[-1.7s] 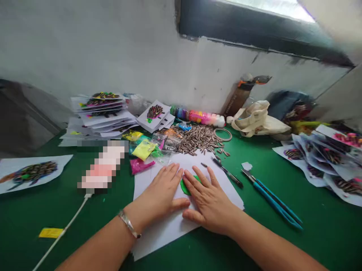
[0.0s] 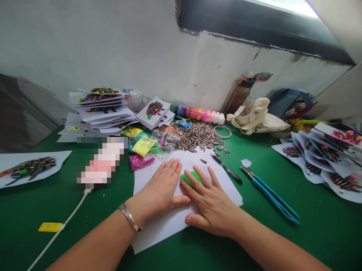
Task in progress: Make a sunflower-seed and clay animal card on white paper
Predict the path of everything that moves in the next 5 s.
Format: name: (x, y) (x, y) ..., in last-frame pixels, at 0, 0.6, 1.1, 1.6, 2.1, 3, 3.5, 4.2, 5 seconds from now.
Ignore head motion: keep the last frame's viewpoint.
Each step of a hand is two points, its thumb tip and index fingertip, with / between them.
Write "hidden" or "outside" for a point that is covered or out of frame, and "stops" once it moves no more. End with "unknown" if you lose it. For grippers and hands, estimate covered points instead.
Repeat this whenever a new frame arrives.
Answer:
right hand: (187, 222)/(182, 182) (190, 216)/(187, 179) (193, 200)/(193, 171) (195, 192)/(194, 170) (208, 204)/(206, 176) (207, 206)/(201, 185) (203, 211)/(197, 186) (199, 207)/(196, 181) (191, 201)/(189, 173)

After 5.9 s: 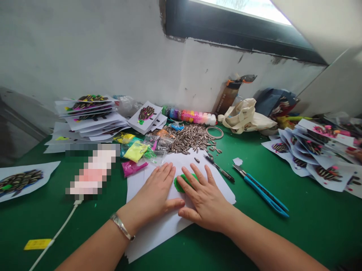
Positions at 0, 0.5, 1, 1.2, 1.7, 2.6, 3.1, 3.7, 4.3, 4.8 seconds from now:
small plastic bag of yellow clay: (124, 139) (124, 139) (124, 139) (124, 139) (143, 145) (186, 159) (189, 165) (189, 169) (192, 162) (194, 166)
left hand: (181, 202)/(175, 170) (182, 196)/(177, 170) (168, 175)/(172, 165) (149, 156)/(151, 153) (136, 136)/(132, 132) (186, 158)/(184, 153) (194, 168)/(190, 163) (196, 169)/(192, 165) (191, 169)/(187, 162) (195, 172)/(194, 174)
right hand: (179, 214)/(176, 180) (181, 208)/(179, 179) (181, 204)/(178, 176) (180, 206)/(178, 177) (189, 181)/(185, 166) (193, 165)/(188, 162) (202, 167)/(206, 151) (205, 168)/(205, 156) (201, 167)/(204, 174) (194, 176)/(189, 181)

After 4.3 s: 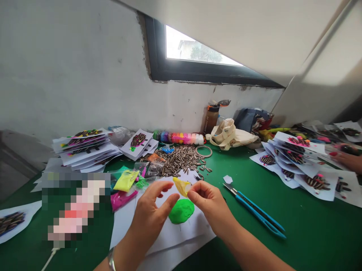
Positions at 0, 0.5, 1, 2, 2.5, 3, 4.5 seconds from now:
small plastic bag of yellow clay: (182, 186) (183, 190) (182, 192) (170, 194) (169, 193) (168, 195) (165, 207)
left hand: (178, 194)/(175, 187) (180, 197)/(182, 199) (175, 199)/(176, 217) (171, 188)/(173, 190) (168, 185)/(170, 189) (167, 185)/(170, 189) (169, 187)/(170, 200)
right hand: (187, 192)/(192, 199) (180, 201)/(176, 208) (179, 202)/(179, 214) (182, 183)/(186, 178) (182, 184)/(182, 185) (181, 187)/(180, 192) (164, 212)/(163, 202)

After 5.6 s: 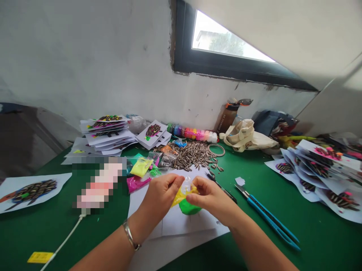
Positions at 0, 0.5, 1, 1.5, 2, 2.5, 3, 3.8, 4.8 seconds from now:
small plastic bag of yellow clay: (182, 193) (183, 192) (180, 200) (177, 206) (176, 209) (171, 191) (162, 181) (148, 167) (147, 172)
small piece of yellow clay: hidden hidden hidden hidden hidden (194, 179) (197, 176) (202, 178) hidden
left hand: (184, 176)/(177, 193) (184, 176)/(182, 188) (191, 188)/(192, 183) (194, 204)/(197, 187) (193, 206)/(195, 186) (186, 181)/(182, 172) unknown
right hand: (186, 195)/(194, 195) (193, 180)/(192, 186) (191, 190)/(186, 190) (190, 203)/(188, 198) (189, 201)/(187, 199) (198, 178)/(198, 180) (200, 174)/(196, 173) (202, 169)/(202, 179) (195, 179)/(197, 181)

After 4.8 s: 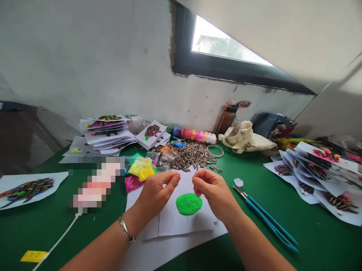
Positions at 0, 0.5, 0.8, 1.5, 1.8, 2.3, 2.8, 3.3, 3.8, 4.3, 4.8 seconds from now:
small piece of yellow clay: hidden hidden (187, 185) (184, 193) (178, 205) stops
left hand: (181, 177)/(183, 181) (189, 185)/(191, 187) (190, 188)/(189, 191) (174, 191)/(170, 198) stops
right hand: (192, 179)/(194, 181) (187, 184)/(186, 184) (186, 187)/(186, 184) (186, 192)/(182, 194) (180, 202)/(176, 208) (179, 206)/(173, 210) (184, 209)/(173, 208) (189, 208)/(174, 207) (189, 206)/(174, 207) (183, 217)/(173, 218) (186, 216)/(175, 216)

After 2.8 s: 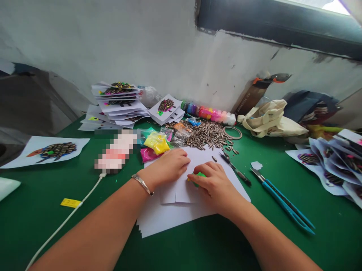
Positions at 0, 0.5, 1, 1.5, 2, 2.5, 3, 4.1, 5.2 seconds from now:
right hand: (199, 182)/(187, 180) (204, 181)/(189, 179) (204, 180)/(188, 179) (197, 188)/(187, 188) (200, 188)/(189, 186) (201, 187)/(190, 186) (204, 185)/(190, 185) (200, 182)/(189, 180) (199, 190)/(188, 190)

